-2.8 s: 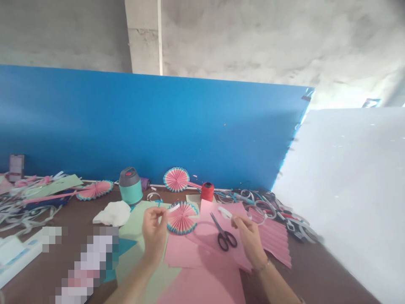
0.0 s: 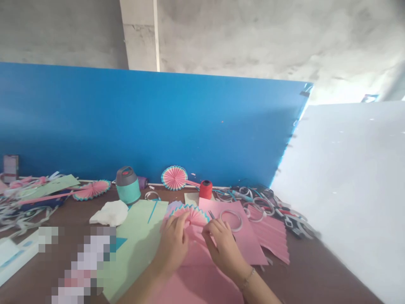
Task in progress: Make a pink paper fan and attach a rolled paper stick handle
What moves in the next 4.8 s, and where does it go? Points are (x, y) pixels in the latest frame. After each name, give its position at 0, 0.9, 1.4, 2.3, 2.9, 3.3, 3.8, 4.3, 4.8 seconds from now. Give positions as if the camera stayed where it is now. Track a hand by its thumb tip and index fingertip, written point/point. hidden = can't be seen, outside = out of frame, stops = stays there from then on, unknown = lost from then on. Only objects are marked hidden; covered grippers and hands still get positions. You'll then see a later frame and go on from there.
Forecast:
pink pleated paper fan with blue edge: (191, 217) (198, 228) (199, 230) (201, 229) (202, 228) (203, 226) (204, 223) (207, 227) (204, 229)
left hand: (180, 232)/(190, 214) (186, 242)/(195, 219) (188, 243)/(198, 226) (189, 246)/(209, 239) (186, 248)/(210, 237) (188, 241)/(206, 234) (185, 237)/(202, 228) (193, 233)/(203, 230) (189, 230)/(194, 226)
right hand: (208, 232)/(205, 239) (207, 231)/(205, 238) (208, 232)/(206, 237) (210, 231)/(209, 237) (214, 233)/(208, 229) (217, 227)/(213, 220) (215, 217)/(216, 224) (217, 216)/(215, 230) (212, 220)/(216, 229)

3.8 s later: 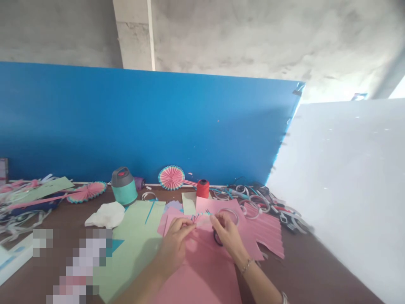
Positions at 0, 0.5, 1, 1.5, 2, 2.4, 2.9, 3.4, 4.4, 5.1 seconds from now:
pink pleated paper fan with blue edge: (202, 222) (204, 225) (201, 228) (201, 229) (200, 229) (200, 230) (200, 225) (200, 226) (196, 233) (196, 233)
short white tape strip: hidden (206, 224) (201, 226) (201, 229) (200, 229) (200, 230) (200, 225) (200, 226) (198, 232) (198, 232)
left hand: (183, 237)/(200, 226) (191, 232)/(201, 228) (187, 229)/(192, 225) (191, 229)/(192, 230) (192, 232)/(195, 230) (191, 229)/(193, 232) (189, 229)/(187, 212) (191, 231)/(196, 225) (195, 236)/(199, 230) (195, 236)/(200, 231)
right hand: (212, 216)/(213, 222) (214, 215)/(212, 228) (209, 218)/(213, 227) (208, 223)/(212, 229) (208, 221)/(213, 227) (208, 223)/(211, 228) (210, 219)/(214, 225) (207, 222)/(210, 224) (198, 233)/(202, 241) (199, 233)/(200, 242)

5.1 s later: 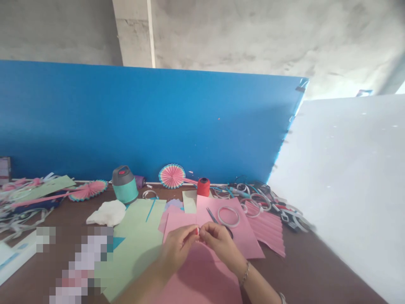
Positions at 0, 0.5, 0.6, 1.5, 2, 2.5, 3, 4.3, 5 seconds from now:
left hand: (196, 234)/(200, 229) (197, 234)/(202, 232) (198, 234)/(202, 232) (198, 236)/(202, 233) (199, 237)/(203, 237) (199, 237)/(204, 236) stops

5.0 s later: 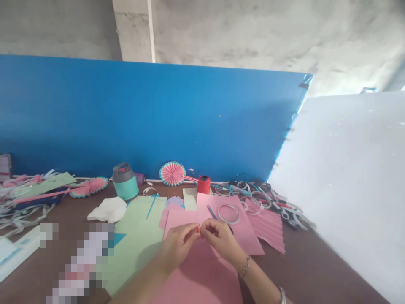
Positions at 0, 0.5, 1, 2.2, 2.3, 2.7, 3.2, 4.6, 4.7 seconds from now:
pink pleated paper fan with blue edge: (198, 231) (200, 229) (183, 204) (187, 206) (187, 207) (191, 211) (196, 220) (197, 226) (197, 226)
short white tape strip: (200, 228) (206, 222) hidden hidden hidden hidden hidden hidden hidden
rolled pink paper stick: hidden (214, 240) (214, 240) (190, 239) (191, 239) (230, 240) (220, 236) hidden hidden
left hand: (198, 233)/(202, 230) (195, 229)/(198, 226) (175, 211)/(175, 206) (175, 211)/(178, 205) (176, 211)/(179, 205) (180, 215)/(183, 209) (188, 221)/(194, 218) (194, 228)/(198, 219) (194, 227)/(199, 220)
right hand: (201, 230)/(201, 236) (208, 220)/(210, 226) (220, 213)/(221, 212) (203, 241)/(199, 243) (204, 243)/(199, 243) (206, 231)/(200, 233) (206, 225)/(205, 231) (205, 227)/(206, 235) (205, 226)/(208, 235)

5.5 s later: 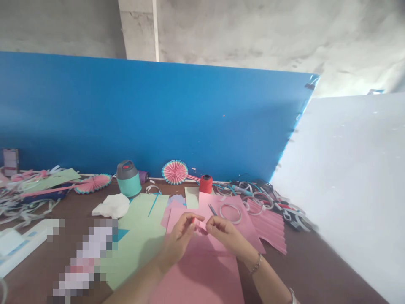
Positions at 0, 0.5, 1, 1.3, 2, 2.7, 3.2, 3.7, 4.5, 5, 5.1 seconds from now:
pink pleated paper fan with blue edge: (200, 227) (200, 227) (198, 227) (196, 226) (195, 226) (193, 226) (194, 228) (192, 230) stops
rolled pink paper stick: hidden hidden hidden hidden (218, 239) (218, 240) (218, 241) (218, 243) (219, 248) (220, 252) (220, 252)
left hand: (195, 224)/(201, 220) (197, 226)/(202, 220) (202, 233)/(201, 224) (200, 225)/(198, 226) (188, 216)/(191, 218) (190, 218)/(193, 221) (189, 215)/(194, 218) (190, 218)/(193, 223) stops
right hand: (205, 225)/(211, 235) (204, 226)/(209, 235) (203, 226)/(207, 236) (200, 226)/(207, 237) (205, 228)/(211, 234) (207, 228)/(214, 235) (204, 228)/(207, 234) (203, 230)/(207, 235) (203, 233)/(210, 236) stops

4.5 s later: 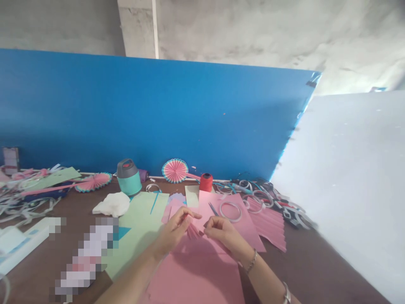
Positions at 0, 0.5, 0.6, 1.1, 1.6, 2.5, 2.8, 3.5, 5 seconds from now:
pink pleated paper fan with blue edge: (194, 230) (195, 230) (195, 230) (194, 230) (189, 224) (192, 225) (192, 221) (187, 222) (192, 222)
rolled pink paper stick: (220, 246) (220, 249) (220, 249) (217, 251) (210, 261) (203, 235) (202, 232) (190, 230) (214, 245)
left hand: (191, 216)/(195, 219) (190, 215)/(193, 219) (190, 215)/(193, 219) (190, 215)/(192, 219) (184, 209)/(186, 212) (190, 213)/(189, 212) (191, 211)/(187, 213) (183, 209)/(183, 210) (193, 218)/(193, 222)
right hand: (203, 231)/(210, 234) (202, 233)/(207, 238) (202, 233)/(208, 239) (198, 234)/(208, 241) (193, 232)/(189, 223) (195, 232)/(194, 220) (199, 229)/(195, 219) (200, 235)/(190, 219) (192, 226)/(200, 238)

